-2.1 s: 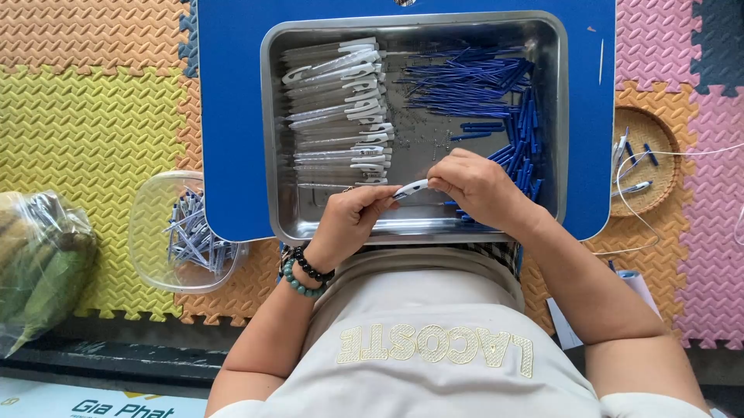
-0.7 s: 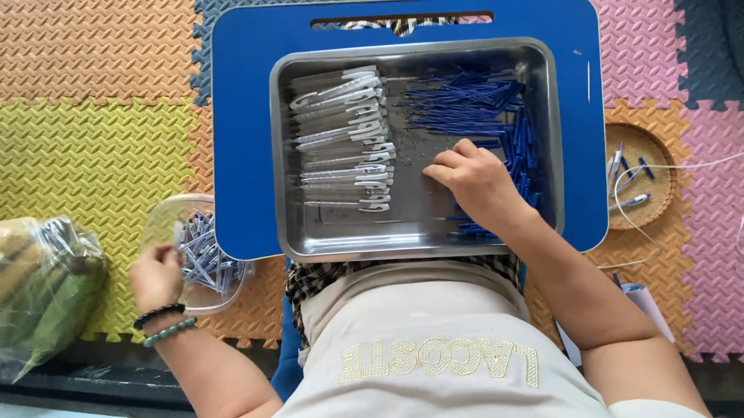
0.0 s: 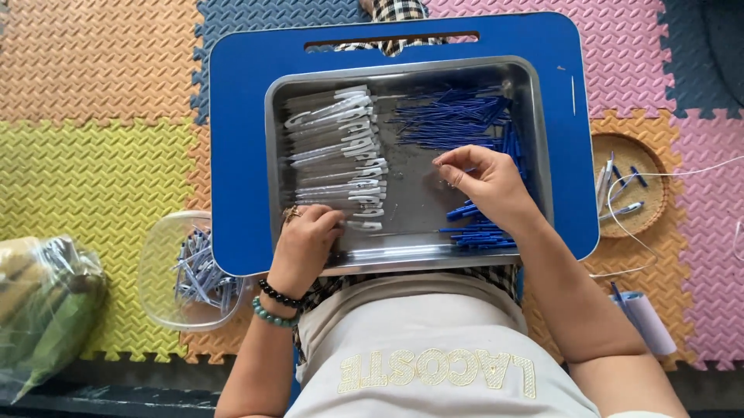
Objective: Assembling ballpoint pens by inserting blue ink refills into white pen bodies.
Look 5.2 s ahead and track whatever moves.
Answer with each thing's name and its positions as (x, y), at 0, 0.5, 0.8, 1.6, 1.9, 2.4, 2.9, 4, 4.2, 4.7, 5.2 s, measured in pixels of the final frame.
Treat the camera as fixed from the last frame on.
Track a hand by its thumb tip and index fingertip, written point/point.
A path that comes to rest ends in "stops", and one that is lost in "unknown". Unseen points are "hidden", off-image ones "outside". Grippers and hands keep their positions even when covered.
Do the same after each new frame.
white pen body: (349, 224) (372, 193) (376, 196) (383, 207) (375, 205) (374, 198) (374, 199) (371, 198) (374, 199) (379, 201) (390, 208)
thin blue ink refill: hidden hidden hidden hidden hidden (436, 151) (422, 173) hidden hidden hidden hidden
blue pen plunger: hidden hidden hidden hidden hidden hidden hidden (467, 172) (465, 169) (412, 181) (413, 193)
small metal spring: (436, 166) (443, 146) (443, 153) (403, 189) hidden hidden hidden hidden hidden hidden hidden
left hand: (340, 225)/(345, 218) (361, 212)/(367, 198) (365, 215)/(373, 204) (375, 223)/(380, 209) (371, 218)/(375, 205) (368, 212)/(373, 202) (366, 213)/(371, 200) (367, 213)/(370, 199) (367, 214)/(371, 200) (373, 215)/(375, 202) (377, 221)/(385, 208)
right hand: (443, 171)/(438, 165) (446, 154)/(446, 148) (444, 153)/(442, 152) (404, 198)/(405, 188) (441, 168)/(439, 164) (468, 155)/(463, 151) (460, 165)/(453, 163) (474, 168)/(478, 163) (475, 167)/(479, 161) (430, 184)/(421, 175) (417, 190)/(416, 184)

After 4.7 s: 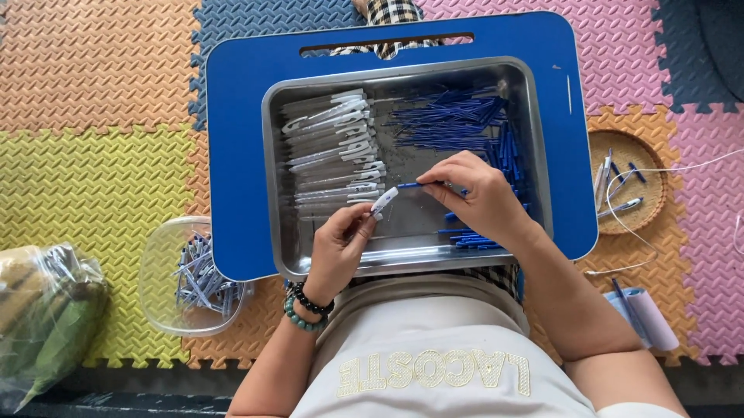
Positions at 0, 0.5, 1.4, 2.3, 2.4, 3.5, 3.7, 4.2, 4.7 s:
white pen body: (379, 206) (389, 212) (391, 215) (394, 217) (395, 219) (391, 206) stops
left hand: (372, 219)/(375, 207) (377, 225)/(385, 212) (380, 228)/(386, 217) (384, 228)/(390, 219) (384, 230)/(390, 220) (380, 221)/(386, 208) stops
right hand: (428, 187)/(419, 178) (416, 193)/(414, 187) (420, 203)/(411, 199) (416, 204)/(415, 205) (416, 205)/(416, 206) (414, 187)/(411, 189) stops

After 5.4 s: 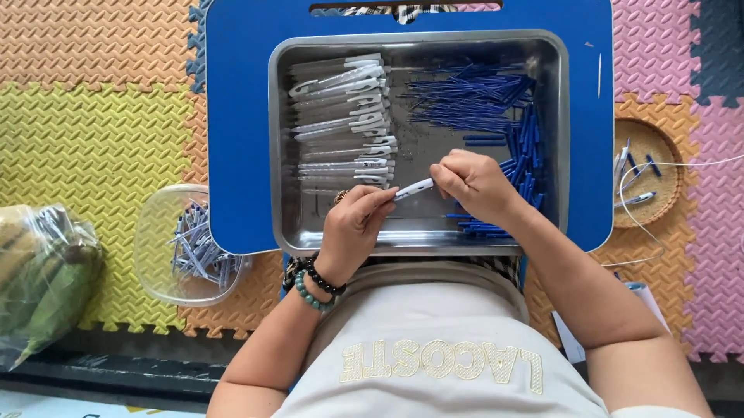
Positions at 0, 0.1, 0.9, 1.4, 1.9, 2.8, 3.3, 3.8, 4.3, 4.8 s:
white pen body: (406, 192) (405, 192) (404, 185) (406, 186) (408, 187) (162, 209) hidden hidden hidden hidden
white pen body: hidden hidden hidden hidden hidden (346, 191) (353, 192) (395, 184) (396, 184) (387, 179)
left hand: (391, 203)/(398, 190) (391, 203)/(398, 191) (390, 197)/(397, 184) (391, 197)/(399, 184) (394, 198)/(401, 185) (162, 228)/(157, 217) (348, 201)/(353, 186) (379, 202)/(387, 193) (381, 200)/(389, 190) (375, 196)/(384, 188)
right hand: (434, 165)/(444, 199) (434, 165)/(443, 201) (433, 165)/(427, 168) (431, 158)/(436, 183) (434, 154)/(445, 195) (413, 199)/(395, 188) (425, 181)/(419, 169) (432, 170)/(434, 156) (425, 170)/(427, 158) (404, 194)/(400, 162)

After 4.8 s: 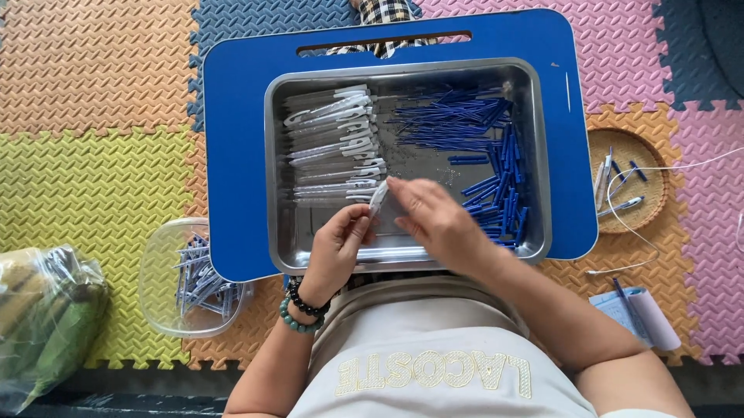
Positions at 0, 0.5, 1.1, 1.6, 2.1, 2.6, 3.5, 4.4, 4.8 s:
thin blue ink refill: hidden hidden (437, 160) (409, 183) (404, 184) (389, 176) hidden hidden hidden
blue pen plunger: hidden hidden hidden hidden hidden (461, 162) (403, 167) (411, 175) (410, 174)
right hand: (391, 216)/(384, 186) (457, 151)/(461, 144) (446, 160)/(442, 156) (428, 176)/(420, 178) (433, 171)/(419, 156) (475, 168)/(476, 162) (418, 159)/(413, 161) (417, 170)/(420, 157) (415, 173)/(413, 161)

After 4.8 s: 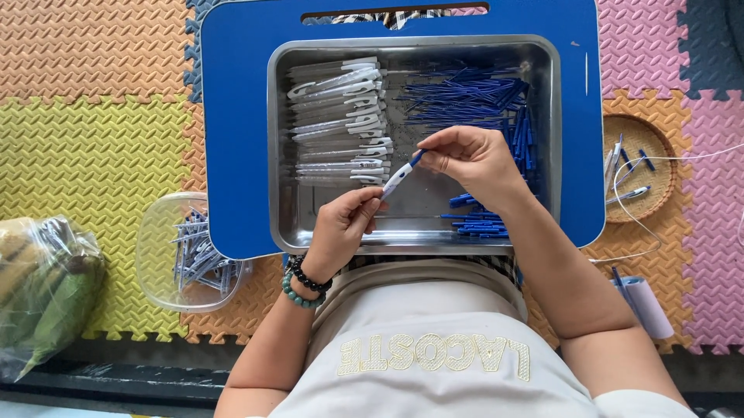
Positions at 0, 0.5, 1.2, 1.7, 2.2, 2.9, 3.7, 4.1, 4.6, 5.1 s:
white pen body: (393, 183) (392, 184) (393, 186) (161, 194) hidden hidden hidden hidden hidden hidden
white pen body: hidden hidden hidden (342, 188) (342, 188) (342, 188) (347, 195) (382, 194) (382, 193) (363, 177)
blue pen plunger: (416, 157) (412, 163) (412, 166) (162, 169) hidden hidden hidden hidden hidden hidden
small metal spring: hidden hidden hidden hidden (447, 162) (430, 155) (417, 167) (407, 177) (404, 180) hidden
left hand: (375, 202)/(383, 192) (373, 201)/(382, 193) (374, 202)/(382, 193) (165, 214)/(163, 206) (309, 213)/(314, 211) (335, 188)/(337, 174) (348, 199)/(348, 191) (373, 207)/(375, 195) (373, 206)/(377, 193) (357, 196)/(362, 181)
right hand: (421, 157)/(420, 144) (416, 162)/(413, 157) (418, 165)/(411, 163) (469, 147)/(466, 144) (450, 157)/(451, 154) (436, 153)/(435, 149) (424, 162)/(422, 159) (411, 170)/(410, 166) (419, 179)/(412, 171) (465, 127)/(470, 125)

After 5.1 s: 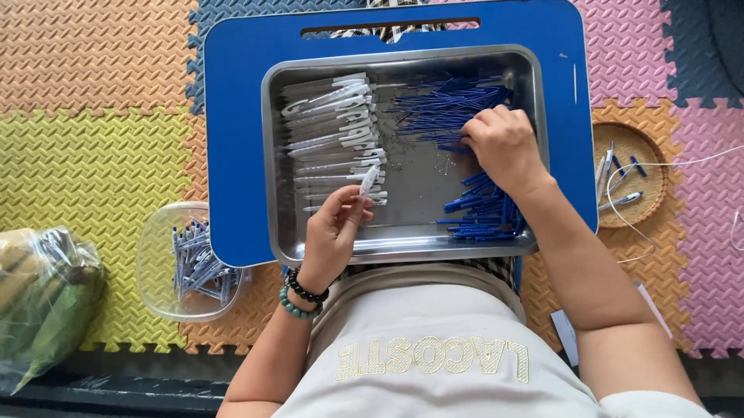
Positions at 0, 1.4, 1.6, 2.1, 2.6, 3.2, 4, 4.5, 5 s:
white pen body: (366, 185) (380, 195) (385, 195) (391, 196) (383, 193) (392, 193) (396, 197) (391, 194) (392, 192)
blue pen plunger: (453, 149) (453, 149) (453, 149) (453, 149) (459, 154) (412, 171) (412, 175) stops
left hand: (360, 204)/(365, 189) (368, 215)/(375, 200) (369, 213)/(376, 200) (374, 213)/(381, 199) (371, 208)/(376, 195) (375, 211)/(382, 193) (377, 214)/(384, 197) (370, 209)/(379, 197) (371, 208)/(377, 197)
right hand: (464, 136)/(470, 133) (439, 145)/(436, 143) (449, 142)/(445, 138) (404, 189)/(401, 179) (466, 162)/(471, 155) (431, 173)/(425, 164) (422, 166)/(425, 154) (415, 173)/(412, 170) (412, 174)/(408, 177)

